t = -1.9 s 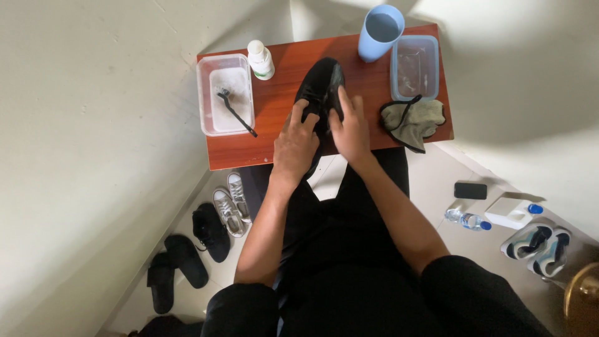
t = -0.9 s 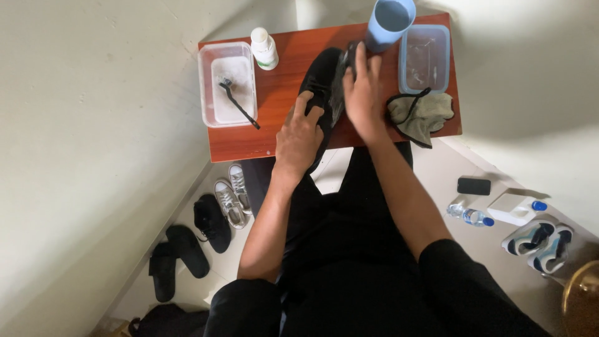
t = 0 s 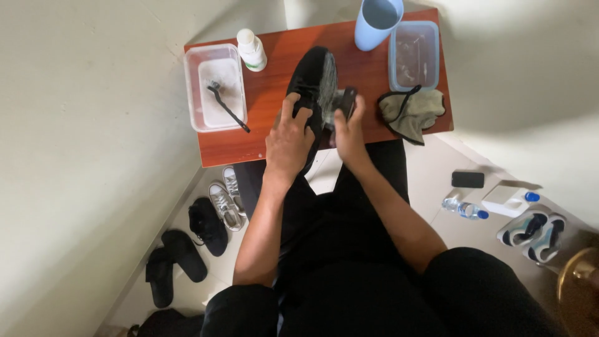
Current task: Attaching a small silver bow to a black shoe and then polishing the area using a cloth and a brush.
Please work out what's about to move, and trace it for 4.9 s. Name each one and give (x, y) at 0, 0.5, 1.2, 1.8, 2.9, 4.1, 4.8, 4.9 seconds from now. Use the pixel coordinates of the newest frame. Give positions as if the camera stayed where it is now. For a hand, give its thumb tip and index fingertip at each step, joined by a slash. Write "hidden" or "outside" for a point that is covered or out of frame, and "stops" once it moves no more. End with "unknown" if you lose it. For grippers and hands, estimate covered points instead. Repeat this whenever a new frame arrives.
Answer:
black scrubbing brush: (344, 108) (338, 64) (338, 55) (334, 46) (329, 102) (332, 99) (330, 109) (330, 114)
right hand: (340, 104)/(359, 89) (337, 70)/(347, 44) (337, 68)/(347, 38) (331, 56)/(341, 28) (327, 115)/(333, 85) (331, 111)/(338, 81) (327, 120)/(334, 90) (327, 125)/(333, 96)

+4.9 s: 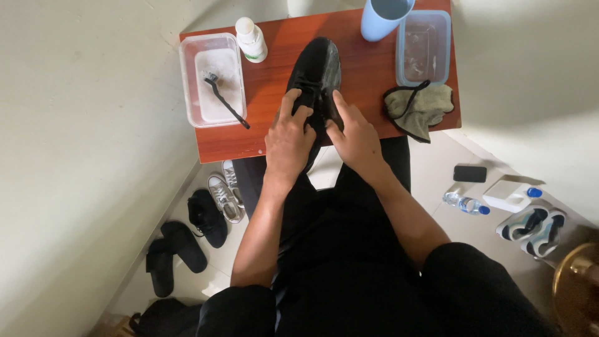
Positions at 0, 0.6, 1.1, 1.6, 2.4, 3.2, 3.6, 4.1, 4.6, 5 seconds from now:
black scrubbing brush: (332, 110) (334, 66) (336, 95) (345, 63) (340, 70) (336, 107) (336, 69) (338, 107) (341, 49) (337, 91)
left hand: (304, 126)/(307, 116) (301, 128)/(309, 116) (303, 129)/(309, 116) (302, 127)/(308, 115) (301, 128)/(309, 116) (309, 128)/(314, 115) (323, 132)/(321, 106) stops
right hand: (328, 122)/(336, 92) (333, 77)/(342, 45) (334, 107)/(341, 76) (341, 69)/(358, 44) (336, 79)/(349, 49) (331, 119)/(338, 85) (333, 82)/(344, 48) (334, 118)/(338, 86) (337, 62)/(350, 31) (333, 98)/(346, 70)

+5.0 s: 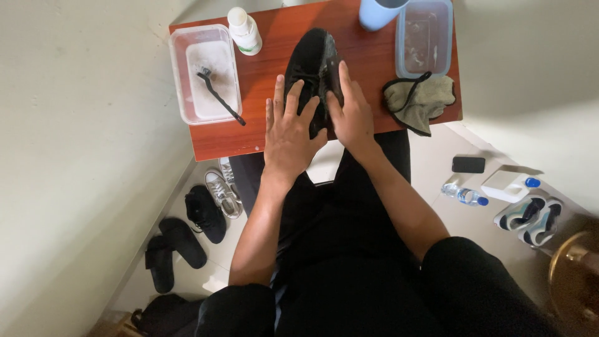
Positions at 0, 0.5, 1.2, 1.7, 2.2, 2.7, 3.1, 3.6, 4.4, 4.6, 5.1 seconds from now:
black scrubbing brush: (334, 84) (333, 54) (331, 60) (343, 102) (342, 75) (332, 64) (329, 81) (332, 33) (339, 36) (347, 61) (342, 61)
right hand: (330, 92)/(343, 62) (330, 68)/(343, 35) (330, 70)/(339, 37) (332, 104)/(354, 82) (334, 82)/(353, 57) (330, 75)/(339, 44) (325, 92)/(336, 59) (329, 46)/(341, 13) (336, 45)/(350, 16) (343, 68)/(360, 43) (336, 69)/(352, 39)

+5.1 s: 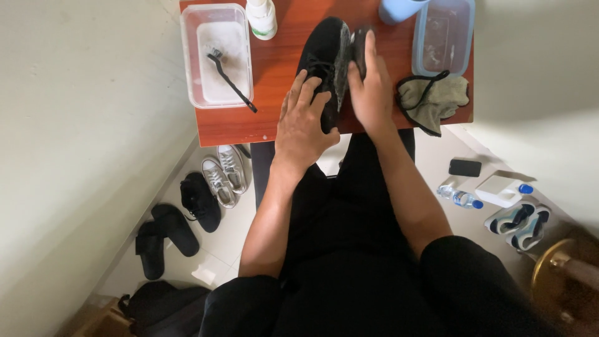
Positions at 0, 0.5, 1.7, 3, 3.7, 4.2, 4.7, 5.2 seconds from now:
black scrubbing brush: (359, 54) (350, 90) (352, 43) (348, 68) (347, 82) (361, 40) (348, 83) (350, 61)
right hand: (353, 62)/(371, 32) (345, 101)/(357, 69) (347, 57)/(364, 23) (344, 77)/(358, 47) (341, 94)/(355, 59) (355, 52)/(374, 21) (344, 92)/(358, 62) (347, 73)/(363, 38)

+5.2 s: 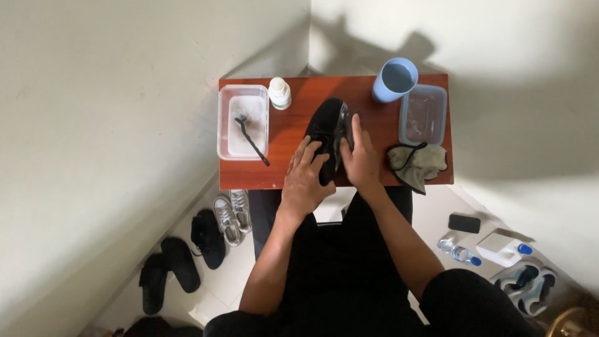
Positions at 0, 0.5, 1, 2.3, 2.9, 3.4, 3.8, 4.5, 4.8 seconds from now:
black scrubbing brush: (347, 130) (344, 158) (355, 150) (352, 111) (349, 132) (357, 150) (355, 140) (352, 131) (357, 122)
right hand: (344, 139)/(357, 115) (343, 168)/(351, 143) (347, 157)/(367, 137) (348, 121)/(360, 98) (343, 139)/(357, 115) (350, 156)/(367, 136) (348, 146)/(366, 123) (347, 136)/(361, 114) (350, 130)/(367, 105)

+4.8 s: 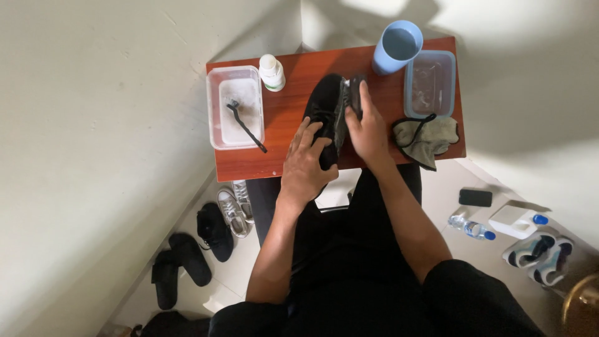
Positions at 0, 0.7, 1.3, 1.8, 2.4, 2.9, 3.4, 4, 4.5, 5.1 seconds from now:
black scrubbing brush: (355, 98) (352, 85) (347, 142) (354, 86) (347, 138) (358, 88) (347, 131) (349, 103) (347, 116) (345, 110)
right hand: (348, 108)/(364, 79) (346, 93)/(360, 65) (344, 150)/(355, 121) (349, 95)/(363, 70) (345, 145)/(354, 121) (354, 97)/(368, 73) (344, 139)/(355, 111) (345, 112)/(360, 83) (345, 123)/(356, 96) (341, 121)/(352, 93)

